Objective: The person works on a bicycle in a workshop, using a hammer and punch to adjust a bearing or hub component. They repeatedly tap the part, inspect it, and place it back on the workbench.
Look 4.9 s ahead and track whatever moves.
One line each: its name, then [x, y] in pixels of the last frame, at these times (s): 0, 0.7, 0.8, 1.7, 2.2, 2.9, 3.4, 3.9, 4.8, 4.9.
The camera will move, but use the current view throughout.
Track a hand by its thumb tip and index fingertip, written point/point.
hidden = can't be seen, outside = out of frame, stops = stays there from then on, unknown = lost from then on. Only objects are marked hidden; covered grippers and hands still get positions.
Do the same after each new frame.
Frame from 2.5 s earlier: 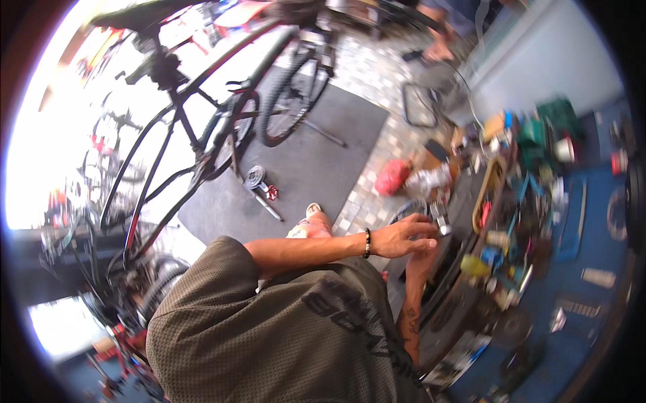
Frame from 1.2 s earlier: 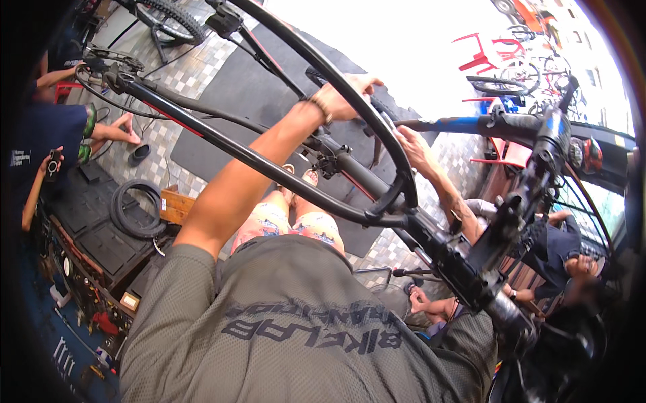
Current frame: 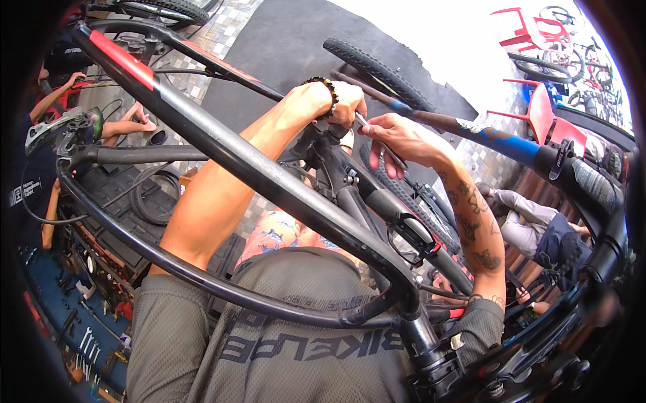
metal socket wrench: [382, 142] [370, 132] [371, 129] [384, 135] [380, 129] [378, 126] [388, 135] [381, 127] [387, 133] [385, 133]
left hand: [342, 126]/[355, 117] [343, 114]/[352, 112] [343, 112]/[352, 111] [348, 106]/[355, 105] [349, 109]/[361, 106] [350, 109]/[356, 107] [350, 110]/[357, 106] [353, 108]/[360, 105] [349, 128]/[347, 116] [349, 135]/[349, 113]
right hand: [368, 129]/[368, 144] [365, 135]/[366, 129] [367, 137]/[369, 133] [373, 139]/[374, 142] [361, 128]/[365, 122] [366, 121]/[368, 119] [363, 134]/[362, 135] [362, 129]/[364, 124] [363, 120]/[376, 134] [364, 121]/[379, 136]

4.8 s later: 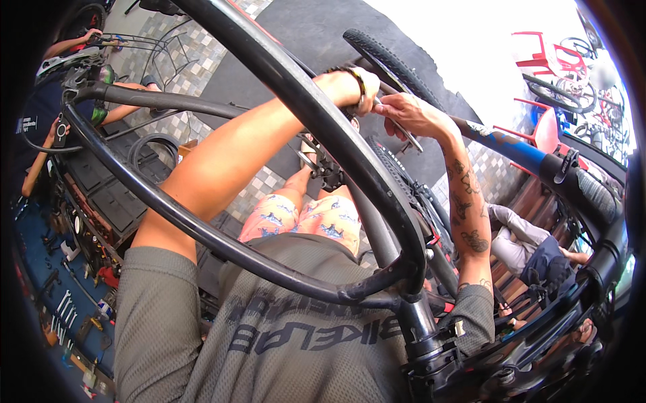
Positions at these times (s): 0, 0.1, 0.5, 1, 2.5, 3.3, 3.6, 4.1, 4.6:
left hand: [361, 113]/[360, 102] [360, 120]/[363, 99] [358, 112]/[356, 93] [356, 118]/[357, 97] [362, 114]/[360, 82] [356, 125]/[355, 95] [357, 123]/[356, 85] [361, 118]/[362, 84] [359, 121]/[358, 90]

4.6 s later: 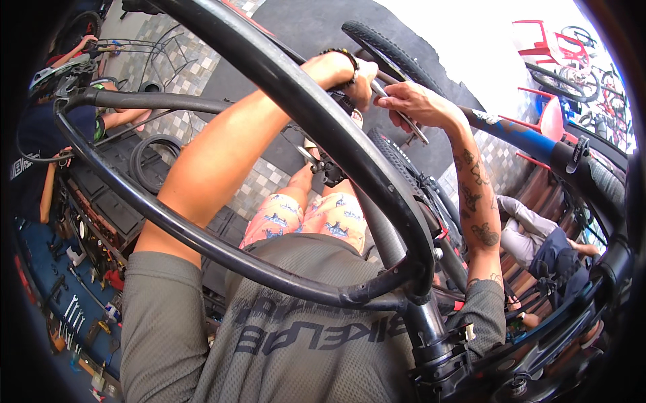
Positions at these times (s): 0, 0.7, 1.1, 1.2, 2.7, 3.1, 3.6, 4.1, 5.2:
metal socket wrench: [400, 111] [399, 112] [400, 111] [399, 112] [399, 112] [400, 111] [410, 93] [438, 49] [538, 215]
left hand: [361, 113]/[359, 81] [358, 105]/[362, 65] [366, 105]/[358, 64] [361, 114]/[366, 73] [361, 111]/[365, 83] [362, 118]/[363, 86] [351, 109]/[358, 79] [378, 74]/[371, 61] [216, 208]/[228, 196]
right hand: [379, 100]/[395, 115] [379, 99]/[396, 114] [379, 101]/[396, 115] [380, 100]/[397, 115] [381, 101]/[396, 113] [382, 100]/[396, 112] [402, 83]/[414, 95] [437, 52]/[435, 54] [525, 217]/[524, 213]

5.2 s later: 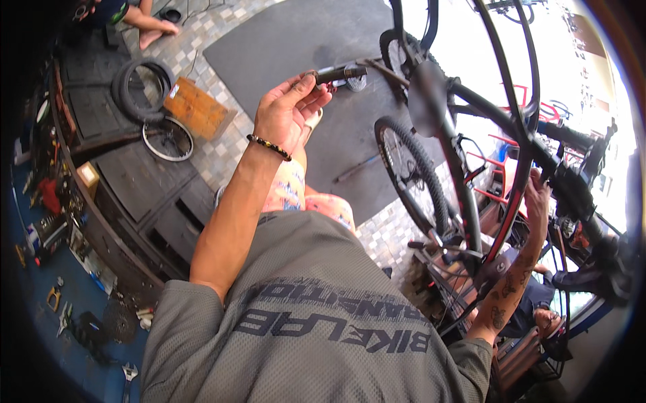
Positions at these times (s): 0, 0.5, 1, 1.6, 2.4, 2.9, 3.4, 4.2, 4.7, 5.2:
metal socket wrench: [535, 173] [450, 123] [242, 74] [85, 225] [89, 244] stops
dark steel spindle with bearing: [336, 75] [241, 139] [117, 168] [146, 254] [140, 324] [139, 345] [139, 344] [142, 340] [136, 349] [136, 342]
left hand: [307, 78]/[316, 78] [211, 140]/[231, 127] [113, 187]/[118, 172] [155, 270]/[150, 258] [159, 333]/[149, 322] [154, 356]/[151, 351] [133, 344]/[141, 362] [144, 356]/[142, 348] [165, 364]/[157, 349] [161, 357]/[152, 340]
right hand: [526, 175]/[522, 178] [536, 229]/[529, 223] [247, 86]/[252, 96] [93, 215]/[91, 212] [143, 329]/[139, 334] [140, 344]/[137, 344] [127, 334]/[144, 338] [129, 334]/[144, 333] [135, 359]/[137, 358] [136, 346]/[134, 353]

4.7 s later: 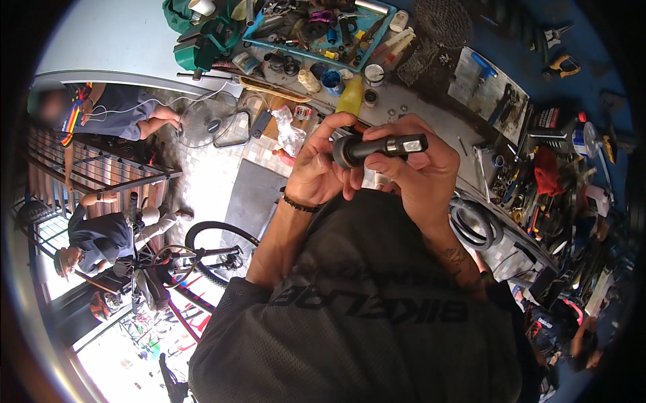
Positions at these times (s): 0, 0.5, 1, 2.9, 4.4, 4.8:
dark steel spindle with bearing: [378, 148] [380, 152] [379, 148] [209, 37] [214, 39] [215, 38]
metal handle of the green vise: [204, 77] [204, 77] [204, 77] [204, 77] [187, 80] [191, 82]
left hand: [316, 157]/[349, 113] [329, 149]/[360, 123] [338, 155]/[368, 127] [229, 85]/[233, 88] [177, 82]/[190, 79] [182, 77]/[190, 80]
right hand: [370, 161]/[374, 138] [374, 169]/[381, 141] [380, 160]/[383, 139] [215, 44]/[219, 37] stops

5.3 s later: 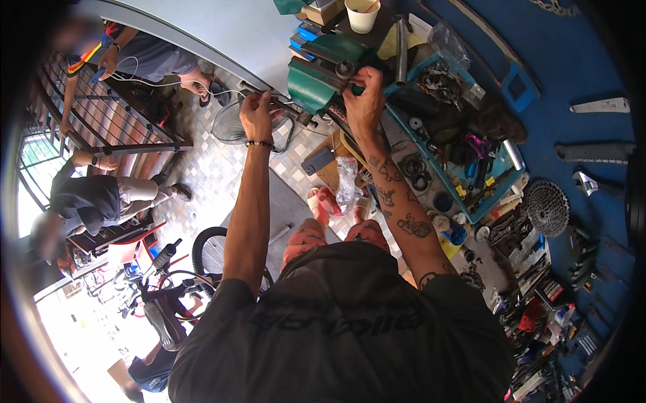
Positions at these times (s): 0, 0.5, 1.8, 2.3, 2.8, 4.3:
metal handle of the green vise: [281, 106] [330, 130] [314, 119] [323, 115] hidden [295, 193]
black-handled hammer with blue on its head: hidden hidden hidden hidden [540, 367] [426, 285]
left hand: [267, 92]/[267, 94] [338, 143]/[339, 132] [319, 128]/[325, 123] [330, 122]/[319, 100] [317, 120]/[298, 104] [389, 302]/[400, 273]
right hand: [342, 85]/[360, 71] [340, 85]/[360, 69] [492, 234]/[501, 217] [457, 330]/[463, 323] [537, 372]/[534, 372] [420, 310]/[406, 286]

